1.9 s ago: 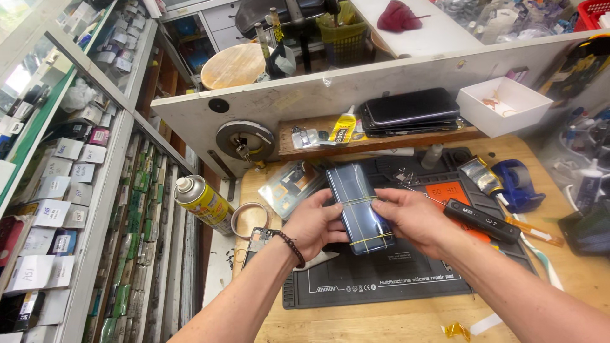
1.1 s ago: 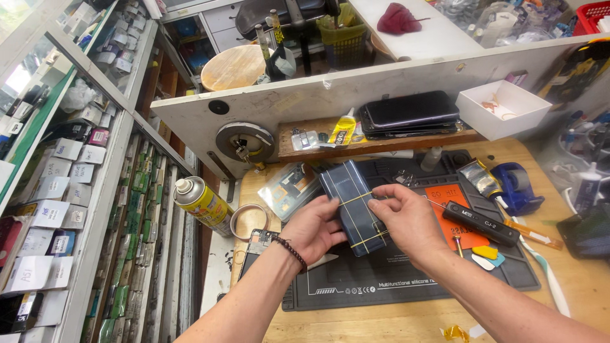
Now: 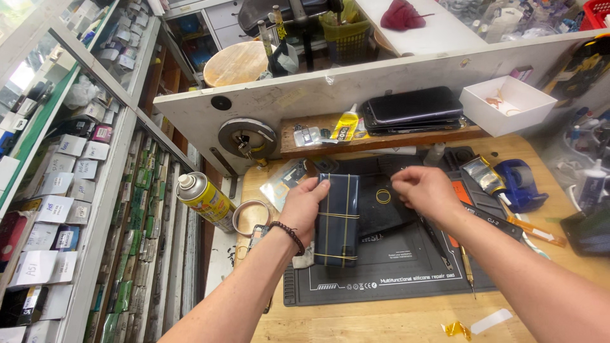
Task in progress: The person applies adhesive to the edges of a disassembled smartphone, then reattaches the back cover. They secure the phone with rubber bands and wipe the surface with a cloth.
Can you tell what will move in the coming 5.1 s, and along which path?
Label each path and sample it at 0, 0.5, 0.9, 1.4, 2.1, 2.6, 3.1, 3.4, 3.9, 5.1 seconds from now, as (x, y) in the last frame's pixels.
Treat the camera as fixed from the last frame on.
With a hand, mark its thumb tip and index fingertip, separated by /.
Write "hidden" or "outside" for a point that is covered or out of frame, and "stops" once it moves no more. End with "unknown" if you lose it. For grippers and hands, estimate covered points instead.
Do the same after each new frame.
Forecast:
blue smartphone wrapped in rubber bands: (336, 220) (334, 230) (344, 235) (330, 239) (327, 219) (326, 235) (343, 221) (344, 226) (345, 209) (354, 212)
yellow rubber band: (383, 196) (385, 195) (362, 184) (349, 189) (358, 194) (343, 194) (351, 183) (351, 187) (327, 178) hidden
small white cloth: (304, 257) (304, 257) (304, 257) (304, 257) (304, 257) (304, 257) (304, 257) (304, 257) (304, 257) (324, 252)
left hand: (327, 181)/(335, 181) (333, 190)/(337, 193) (356, 197)/(360, 199) (340, 197)/(343, 200) (328, 170)/(336, 177) (335, 191)/(340, 195) (335, 180)/(335, 178) (333, 183)/(342, 177) (316, 182)/(321, 181) (311, 253)/(300, 255)
right hand: (392, 182)/(389, 182) (386, 200)/(388, 197) (370, 182)/(367, 185) (369, 179)/(365, 182) (381, 178)/(371, 181) (347, 186)/(342, 177) (368, 191)/(363, 176) (370, 188)/(362, 180) (354, 223)/(357, 204) (381, 194)/(388, 182)

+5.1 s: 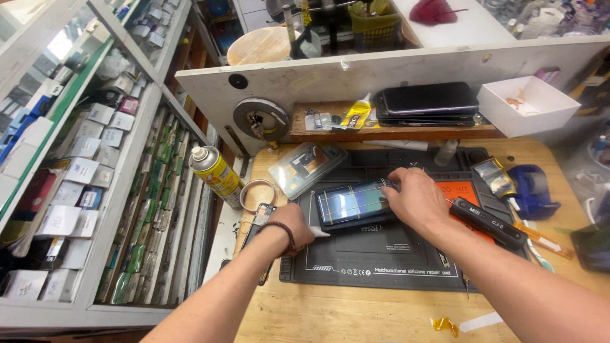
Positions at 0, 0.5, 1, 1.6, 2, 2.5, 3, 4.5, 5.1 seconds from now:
blue smartphone wrapped in rubber bands: (355, 202) (352, 205) (334, 195) (334, 195) (334, 195) (334, 195) (339, 206) (358, 196) (359, 196)
small white cloth: (315, 232) (385, 192) (241, 171) (56, 149) (60, 146) (70, 142) (316, 183) (352, 177) (354, 173)
left hand: (309, 238)/(299, 239) (331, 189)/(322, 181) (256, 162)/(257, 163) (210, 158)/(182, 147) (211, 160)/(188, 149) (218, 192)/(207, 186) (336, 228)/(321, 184) (345, 201)/(342, 189) (345, 201)/(343, 191)
right hand: (384, 188)/(393, 177) (373, 185)/(368, 187) (281, 162)/(278, 158) (184, 148)/(181, 142) (187, 151)/(186, 146) (220, 142)/(219, 137) (357, 178)/(359, 175) (378, 175)/(377, 173) (375, 173)/(375, 171)

